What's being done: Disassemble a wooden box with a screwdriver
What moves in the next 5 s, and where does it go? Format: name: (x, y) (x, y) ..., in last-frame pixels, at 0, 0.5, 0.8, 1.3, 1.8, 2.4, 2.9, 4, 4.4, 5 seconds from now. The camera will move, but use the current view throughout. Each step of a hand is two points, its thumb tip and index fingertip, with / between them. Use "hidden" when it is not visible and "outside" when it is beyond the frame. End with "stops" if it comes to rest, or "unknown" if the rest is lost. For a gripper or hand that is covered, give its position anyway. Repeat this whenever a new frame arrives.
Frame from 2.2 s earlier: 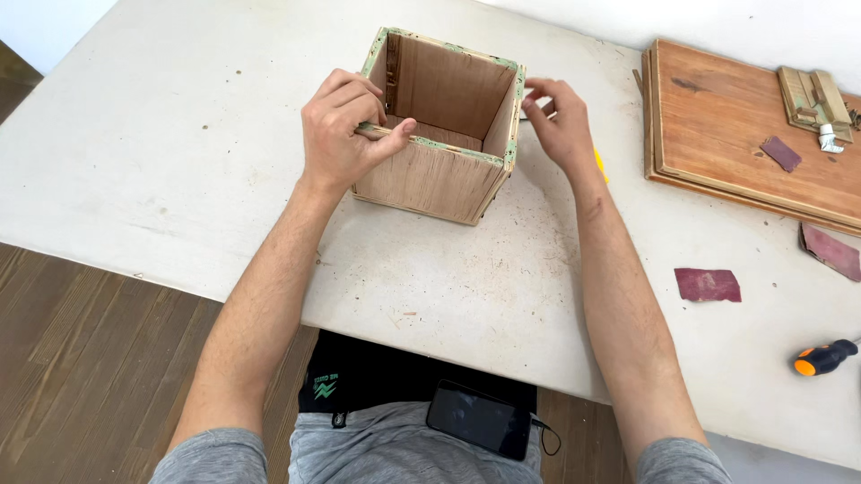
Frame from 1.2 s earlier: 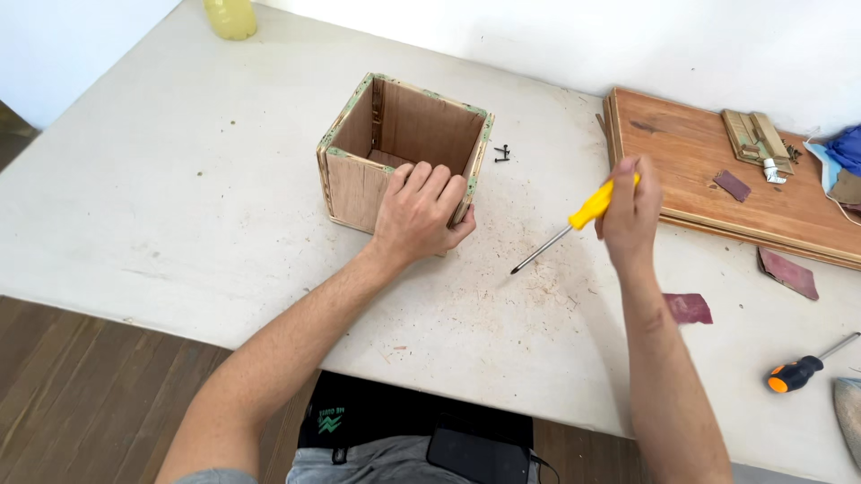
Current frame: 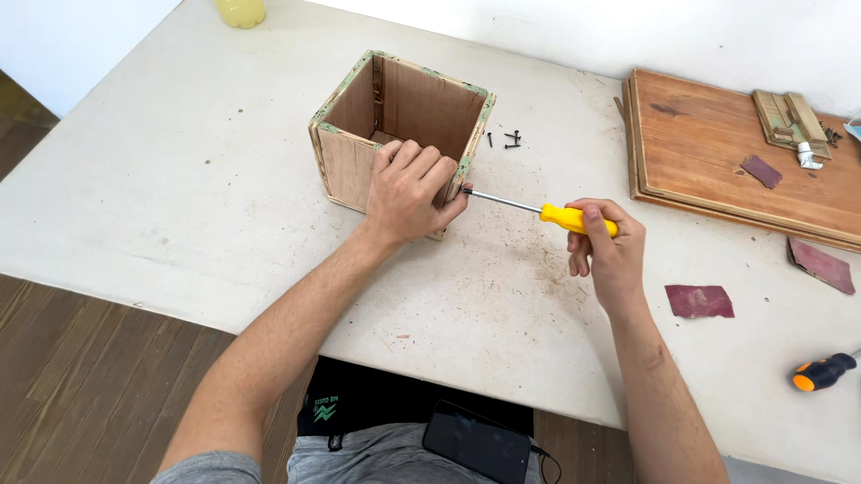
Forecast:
wooden box: (400, 141) (398, 141) (396, 141) (396, 138) (395, 140) (397, 139) (397, 139) (398, 138) (394, 143) (381, 143)
black screw: (465, 191) (463, 190) (457, 187) (453, 186) (453, 186) (455, 185) (452, 185) (456, 185) (450, 197) (448, 189)
left hand: (459, 186)/(447, 176) (457, 184)/(447, 176) (454, 182)/(443, 175) (450, 179)/(441, 171) (451, 181)/(441, 171) (450, 188)/(441, 172) (449, 186)/(440, 171) (449, 186)/(441, 171) (452, 178)/(432, 177) (448, 172)/(432, 172)
right hand: (590, 207)/(567, 208) (589, 218)/(583, 206) (571, 220)/(562, 213) (566, 219)/(553, 220) (565, 219)/(567, 206) (579, 222)/(578, 206) (574, 223)/(584, 200) (576, 223)/(584, 196) (587, 218)/(578, 203) (561, 228)/(586, 190)

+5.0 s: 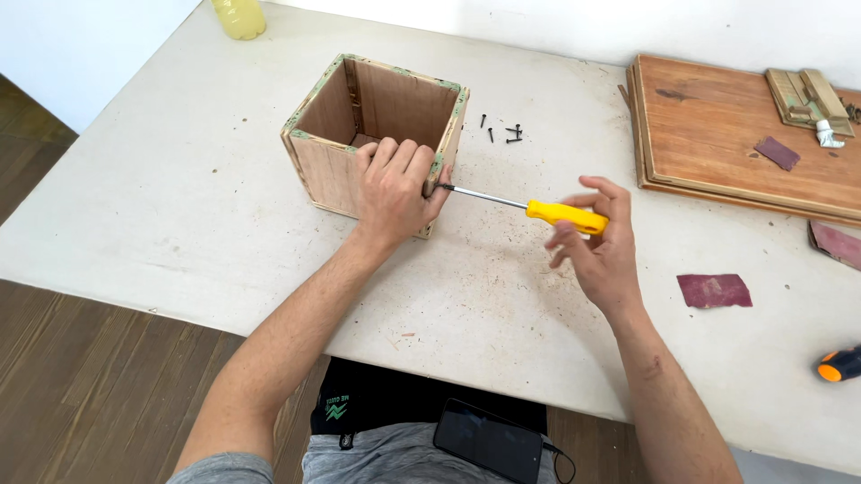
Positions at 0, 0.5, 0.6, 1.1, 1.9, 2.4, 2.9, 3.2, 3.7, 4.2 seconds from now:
yellow-handled screwdriver: (531, 208) (533, 209) (532, 208) (618, 165) (629, 164) (584, 184) (518, 222) (516, 226) (517, 228) (518, 219)
black screw: (441, 186) (447, 188) (447, 186) hidden hidden (495, 141) stops
left hand: (442, 169)/(427, 169) (438, 183)/(438, 186) (441, 179)/(440, 183) (448, 180)/(443, 185) (498, 192)/(508, 188) (473, 158)/(496, 159) (451, 172)/(418, 174) (458, 168)/(410, 181) (457, 168)/(413, 180) (449, 172)/(423, 173)
right hand: (557, 220)/(582, 181) (553, 225)/(577, 201) (554, 226)/(571, 208) (640, 183)/(651, 175) (650, 179)/(662, 174) (613, 193)/(615, 184) (541, 228)/(539, 210) (538, 224)/(534, 228) (543, 226)/(545, 210) (549, 219)/(546, 206)

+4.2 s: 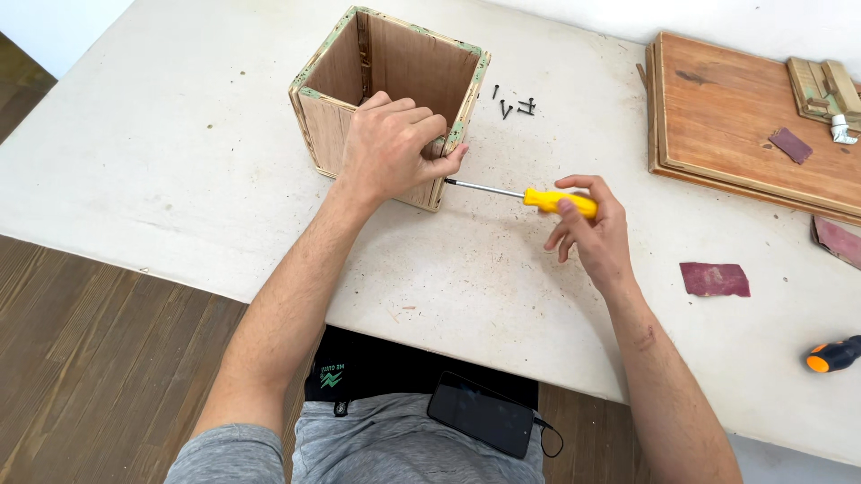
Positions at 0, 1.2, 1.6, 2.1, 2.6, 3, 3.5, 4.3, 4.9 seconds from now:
yellow-handled screwdriver: (527, 196) (525, 209) (527, 210) (527, 211) (549, 208) (618, 160) (627, 157) (524, 210) (515, 215)
black screw: (448, 180) (445, 183) (445, 184) (445, 184) hidden hidden hidden (504, 124) (504, 124)
left hand: (460, 143)/(433, 142) (440, 192)/(448, 182) (440, 194)/(446, 182) (439, 193)/(445, 183) (447, 183)/(449, 181) (442, 186)/(457, 182) (502, 193)/(512, 193) (467, 146)/(431, 124) (468, 146)/(419, 144)
right hand: (561, 198)/(557, 185) (561, 200)/(549, 194) (542, 223)/(550, 190) (550, 218)/(549, 195) (567, 226)/(564, 203) (626, 175)/(630, 161) (638, 167)/(640, 157) (548, 209)/(540, 208) (534, 215)/(529, 213)

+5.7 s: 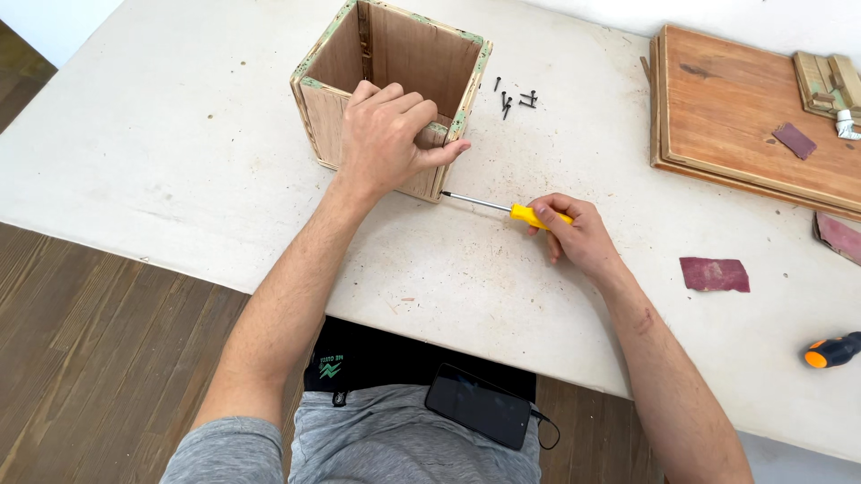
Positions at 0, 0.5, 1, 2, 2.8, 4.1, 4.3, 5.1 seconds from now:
wooden box: (390, 101) (390, 100) (390, 103) (387, 100) (389, 99) (398, 116) stops
yellow-handled screwdriver: (514, 211) (508, 218) (513, 215) (511, 211) (512, 215) (559, 179) (555, 186) (559, 180)
black screw: (444, 192) (440, 198) (443, 192) (440, 190) (441, 191) (471, 137) stops
left hand: (473, 136)/(418, 134) (471, 134)/(417, 133) (472, 134)/(418, 133) (471, 133)/(415, 134) (471, 133)/(414, 134) (495, 79)/(505, 56) (472, 98)/(499, 84) (462, 104)/(493, 94)
right hand: (537, 204)/(525, 215) (522, 223)/(513, 217) (528, 220)/(518, 216) (517, 224)/(528, 214) (518, 227)/(521, 216) (573, 194)/(600, 178) (598, 190)/(610, 175) (585, 197)/(589, 183)

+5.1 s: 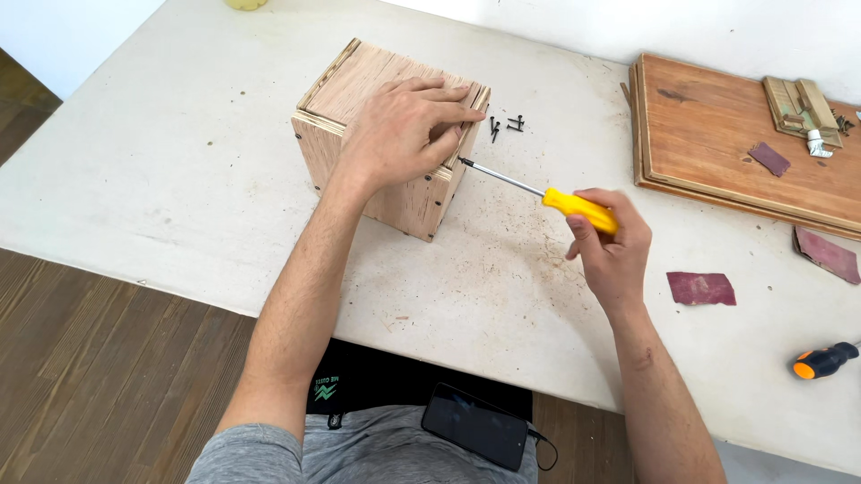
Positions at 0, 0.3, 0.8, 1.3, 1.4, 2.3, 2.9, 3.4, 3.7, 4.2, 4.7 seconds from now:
right hand: (573, 212)/(576, 198) (580, 208)/(566, 205) (567, 215)/(587, 194) (583, 205)/(583, 192) (569, 213)/(606, 182) (572, 208)/(584, 192) (568, 212)/(589, 192) (578, 207)/(598, 195) (578, 210)/(591, 203) (593, 201)/(584, 203) (572, 218)/(595, 196)

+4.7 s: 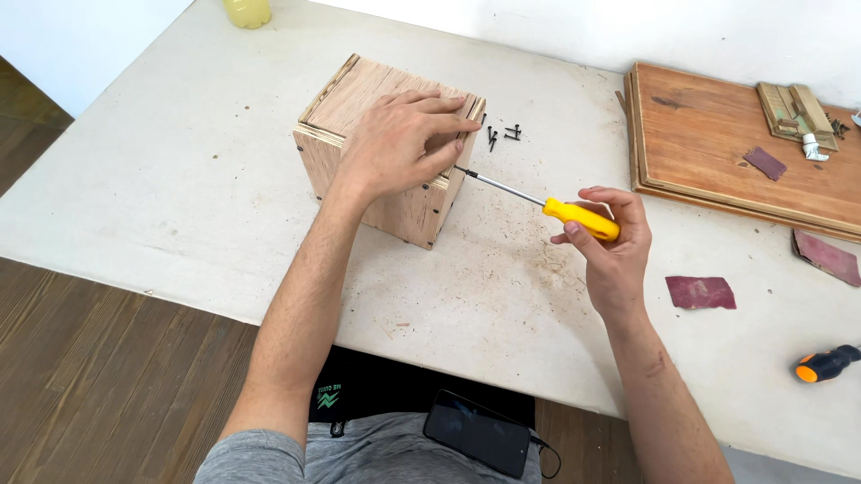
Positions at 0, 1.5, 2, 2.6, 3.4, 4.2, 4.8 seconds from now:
wooden box: (389, 151) (385, 146) (391, 150) (381, 144) (402, 127) (395, 165) (401, 151)
yellow-handled screwdriver: (549, 206) (631, 178) (587, 191) (580, 191) (567, 196) (564, 198) (547, 221)
black screw: (460, 168) hidden (499, 146) stops
left hand: (457, 142)/(477, 127) (502, 161)/(511, 151) (502, 145)/(479, 103) (454, 158)/(429, 127) (408, 202)/(429, 179) (443, 169)/(436, 166) (437, 173)/(432, 166)
right hand: (566, 223)/(589, 200) (663, 182)/(671, 176) (596, 197)/(593, 190) (589, 198)/(592, 187) (578, 205)/(581, 191) (574, 205)/(583, 190) (551, 238)/(563, 221)

